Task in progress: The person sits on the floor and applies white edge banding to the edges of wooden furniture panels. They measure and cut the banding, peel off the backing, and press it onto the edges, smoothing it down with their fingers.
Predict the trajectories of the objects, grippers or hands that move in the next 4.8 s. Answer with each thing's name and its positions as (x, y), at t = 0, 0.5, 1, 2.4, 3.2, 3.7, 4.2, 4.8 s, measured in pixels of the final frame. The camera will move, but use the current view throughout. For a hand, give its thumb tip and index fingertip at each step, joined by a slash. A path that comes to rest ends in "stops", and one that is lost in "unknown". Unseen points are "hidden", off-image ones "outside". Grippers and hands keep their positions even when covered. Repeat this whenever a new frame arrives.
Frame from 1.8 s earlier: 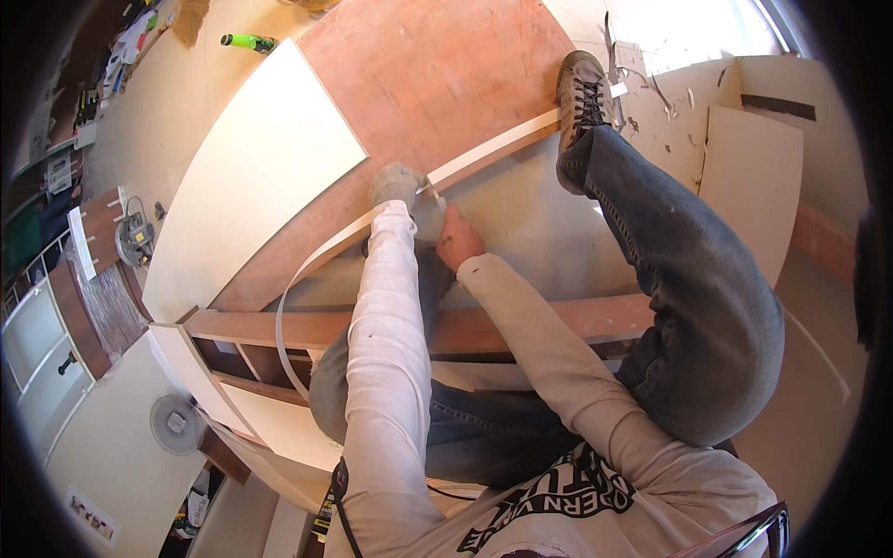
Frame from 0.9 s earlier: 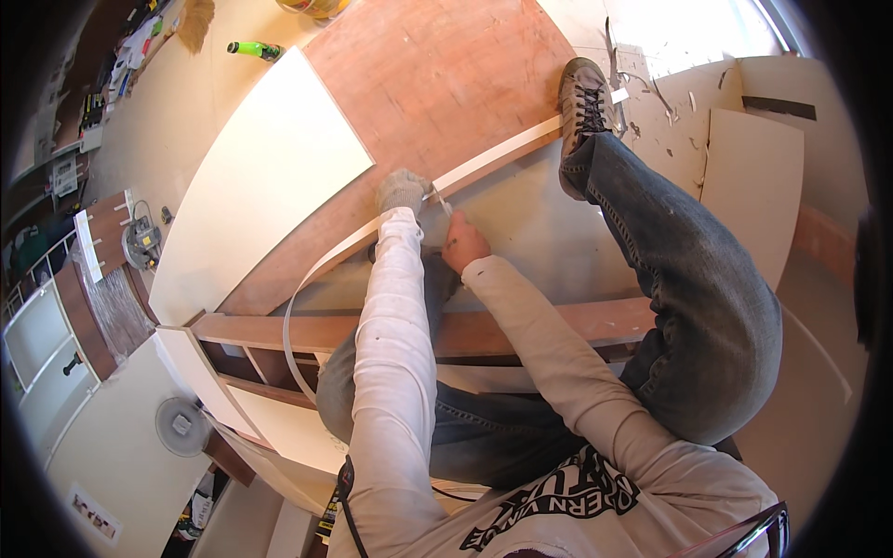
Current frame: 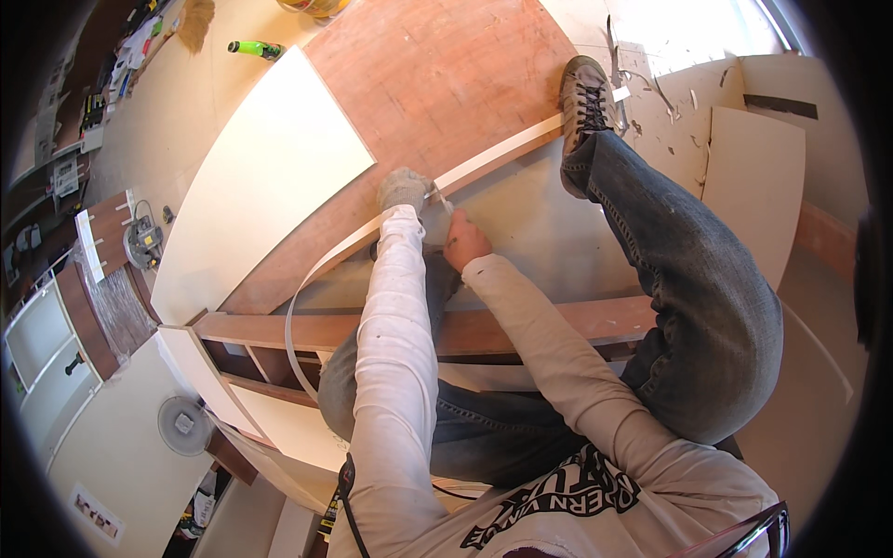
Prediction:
utility knife: (445, 204) (443, 206) (452, 214) (490, 219) (493, 142) (462, 139) (605, 5) (484, 48)
roll of white edge banding: (290, 338) (291, 340) (289, 336) (359, 455) (359, 410) (359, 396) (361, 382) (361, 382)
cut strip of white edge banding: (500, 149) (499, 150) (501, 147) (495, 318) (490, 191) (491, 182) (577, 146) (337, 349)
left hand: (429, 184)/(417, 186) (426, 187)/(416, 188) (430, 184)/(420, 182) (462, 375)/(473, 321) (461, 205)/(451, 205) (460, 202)/(451, 198) (569, 288)/(568, 248) (318, 431)/(314, 415)
right hand: (452, 238)/(458, 226) (453, 242)/(457, 229) (462, 246)/(466, 234) (505, 302)/(489, 268) (516, 169)/(523, 158) (496, 180)/(500, 163) (581, 25)/(560, 21) (473, 131)/(452, 102)

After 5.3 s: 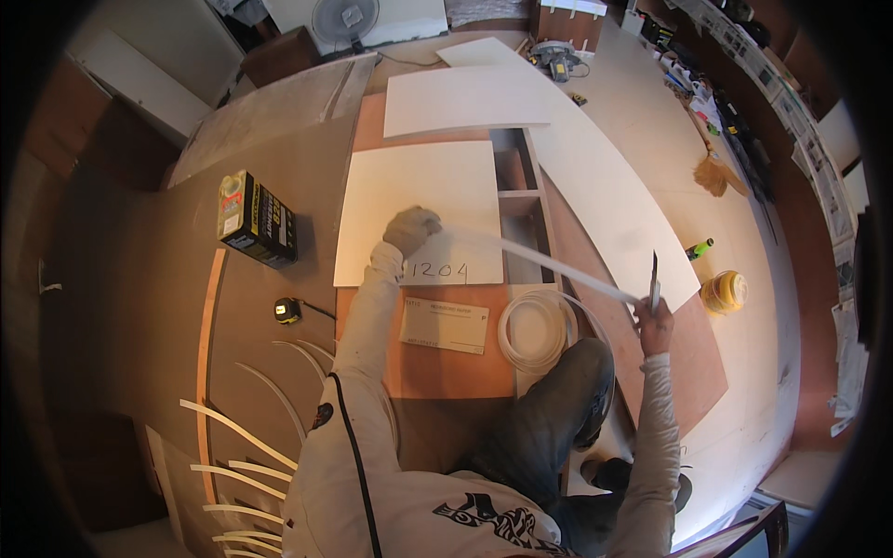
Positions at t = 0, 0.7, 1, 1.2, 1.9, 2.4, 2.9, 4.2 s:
utility knife: (654, 285) (594, 240) (578, 156) (566, 130) (560, 117) (566, 120) (564, 122) (731, 405)
cut strip of white edge banding: (541, 259) (489, 220) (482, 150) (475, 136) (467, 134) (467, 137) (468, 135) (604, 357)
left hand: (438, 227)/(435, 223) (401, 199)/(394, 195) (397, 151)/(391, 148) (390, 145)/(385, 145) (382, 149)/(376, 147) (387, 149)/(378, 149) (383, 147)/(373, 147) (479, 274)/(479, 261)
right hand: (640, 302)/(643, 304) (590, 254)/(594, 256) (572, 169)/(579, 170) (561, 144)/(570, 144) (545, 129)/(550, 133) (553, 132)/(558, 134) (547, 133)/(552, 135) (703, 397)/(702, 394)

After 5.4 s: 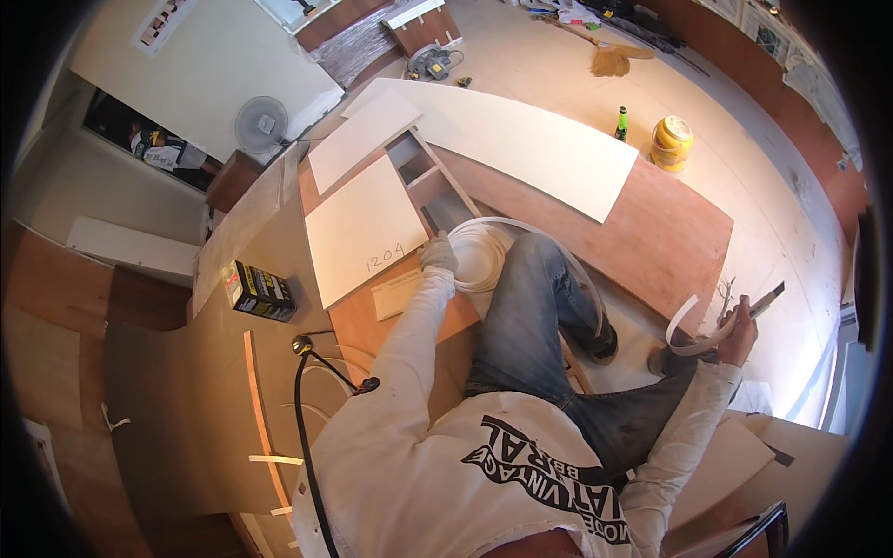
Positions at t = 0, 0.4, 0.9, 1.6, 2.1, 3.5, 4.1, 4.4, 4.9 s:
utility knife: (762, 303) (761, 294) (754, 288) (753, 287) (740, 265) (655, 494) (601, 527) outside (614, 556)
roll of white edge banding: (474, 257) (442, 253) (393, 317) hidden hidden hidden hidden hidden hidden
cut strip of white edge banding: (691, 347) (682, 348) (668, 335) (689, 267) (686, 269) (697, 389) (690, 463) (698, 488) (715, 489)
left hand: (450, 253)/(440, 236) (412, 246)/(415, 232) (377, 297)/(372, 289) (541, 230)/(545, 226) (542, 220)/(540, 209) (746, 269)/(749, 271) (783, 394)/(792, 379) (782, 418)/(795, 402) (789, 426)/(801, 416)
right hand: (746, 297)/(738, 304) (745, 291)/(738, 304) (740, 289)/(732, 294) (728, 275)/(724, 275) (719, 267)/(718, 265) (632, 489)/(636, 486) (595, 513)/(592, 514) (608, 537)/(605, 540) (631, 534)/(626, 536)

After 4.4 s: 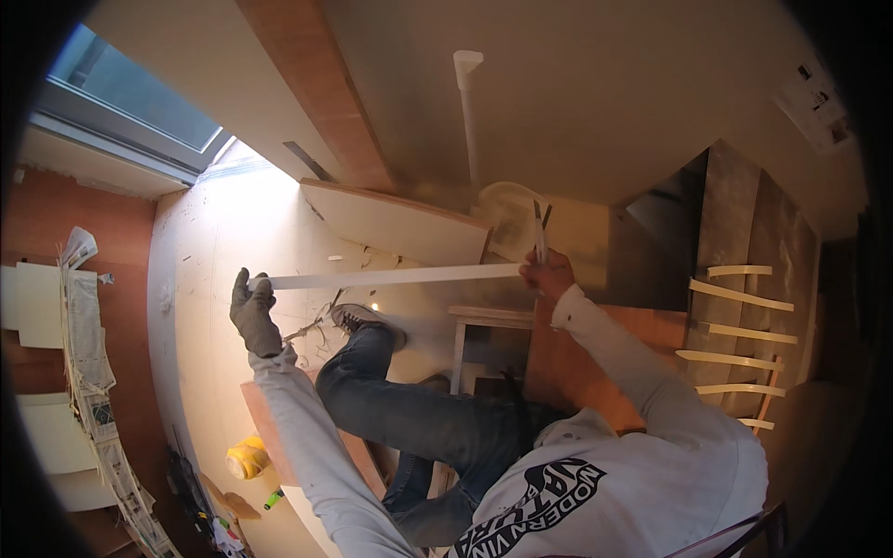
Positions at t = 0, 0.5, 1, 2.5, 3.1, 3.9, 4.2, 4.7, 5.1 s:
utility knife: (540, 234) (527, 214) (526, 219) (529, 221) (527, 226) (358, 440) (347, 475) (292, 454) (290, 455)
cut strip of white edge banding: (393, 276) (379, 224) (395, 205) (403, 211) (396, 215) (332, 498) (309, 480) (288, 462) (281, 460)
left hand: (264, 282)/(246, 272) (267, 221)/(252, 213) (305, 181)/(296, 173) (308, 186)/(306, 182) (294, 205)/(292, 200) (312, 523)/(312, 518) (369, 547)/(357, 547) (427, 540)/(423, 541) (420, 513)/(420, 513)
right hand: (521, 268)/(526, 262) (496, 233)/(503, 230) (504, 234)/(511, 231) (501, 237)/(504, 234) (524, 242)/(529, 236) (360, 449)/(337, 442) (345, 468)/(335, 476) (304, 446)/(300, 442) (310, 452)/(306, 448)

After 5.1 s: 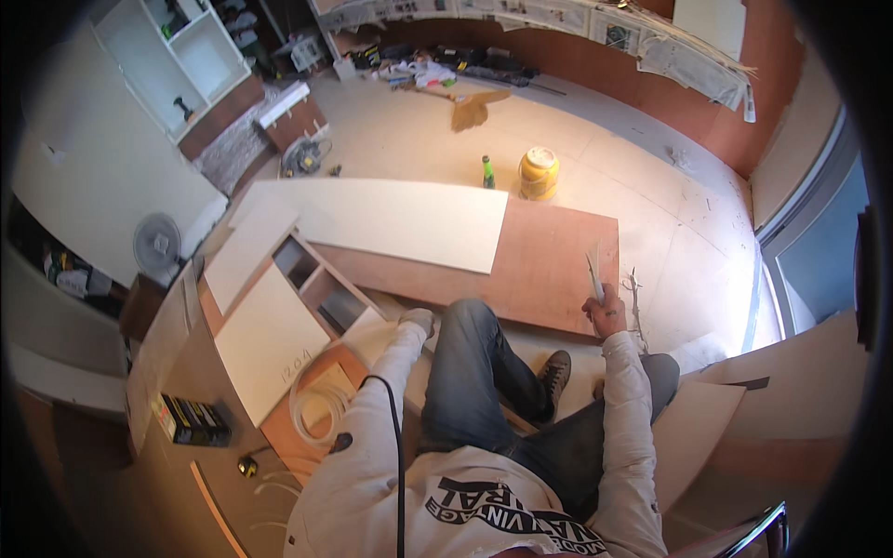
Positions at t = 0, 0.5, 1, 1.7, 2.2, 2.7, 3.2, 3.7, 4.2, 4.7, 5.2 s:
utility knife: (596, 276) (592, 272) (587, 323) (564, 354) (565, 363) (574, 337) (619, 276) (644, 317) (628, 321) (626, 318) (575, 324)
roll of white edge banding: (321, 410) (335, 419) (354, 415) (344, 414) (314, 405) (308, 411) (318, 412) (351, 405) (318, 378) (327, 400) (347, 383)
cut strip of white edge banding: (594, 262) (553, 321) (553, 318) (547, 319) (523, 318) (546, 329) (543, 296) (585, 328) (590, 334) (583, 327) (523, 356)
left hand: (431, 325)/(427, 323) (477, 271)/(467, 260) (530, 324)/(532, 317) (504, 341)/(514, 312) (547, 342)/(547, 299) (422, 359)/(422, 331) (401, 448)/(423, 422) (324, 275)/(336, 251) (131, 235)/(143, 202) (250, 142)/(252, 116) (496, 272)/(503, 243)
right hand: (592, 300)/(595, 296) (567, 290)/(562, 288) (556, 323)/(551, 323) (524, 347)/(527, 344) (513, 370)/(522, 362) (553, 327)/(552, 322) (600, 267)/(593, 242) (619, 300)/(617, 297) (605, 312)/(604, 311) (598, 314)/(595, 313) (558, 321)/(546, 308)

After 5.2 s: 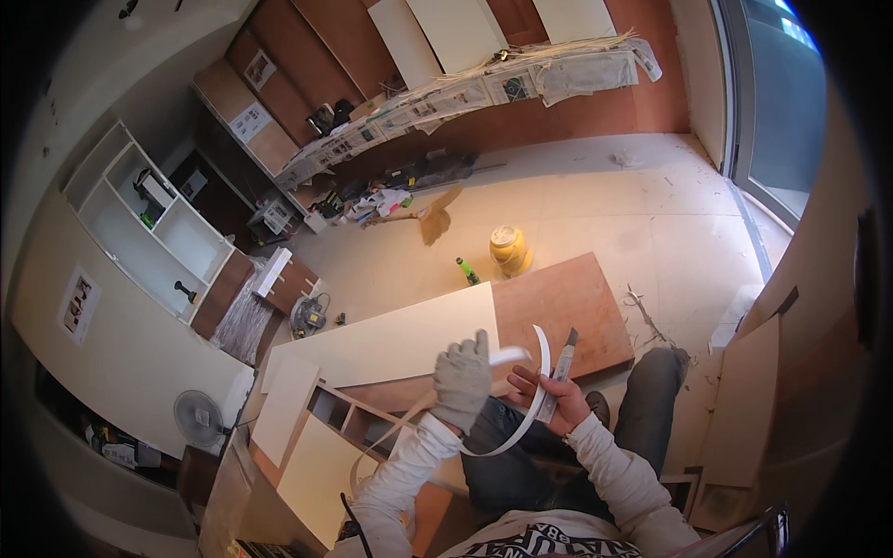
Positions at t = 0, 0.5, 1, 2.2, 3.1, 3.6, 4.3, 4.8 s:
utility knife: (561, 370) (584, 359) (584, 358) (565, 374) (567, 374) (563, 379) (556, 382) (548, 401)
roll of white edge banding: (380, 481) (385, 508) (387, 504) (391, 486) (369, 516) (367, 515) (358, 511) (377, 483)
cut strip of white edge banding: (527, 416) (546, 400) (561, 365) (532, 386) (534, 402) (531, 402) (523, 420) (511, 417)
left hand: (477, 360)/(472, 335) (526, 414)/(522, 401) (533, 418)/(526, 398) (518, 379)/(530, 361) (535, 396)/(539, 375) (514, 389)/(508, 352) (500, 395)/(486, 357) (494, 397)/(491, 360)
right hand: (544, 375)/(531, 369) (566, 363)/(559, 360) (552, 377)/(553, 366) (535, 390)/(535, 386) (542, 389)/(545, 386) (540, 401)/(541, 396) (534, 405)/(536, 405) (516, 416)/(526, 422)

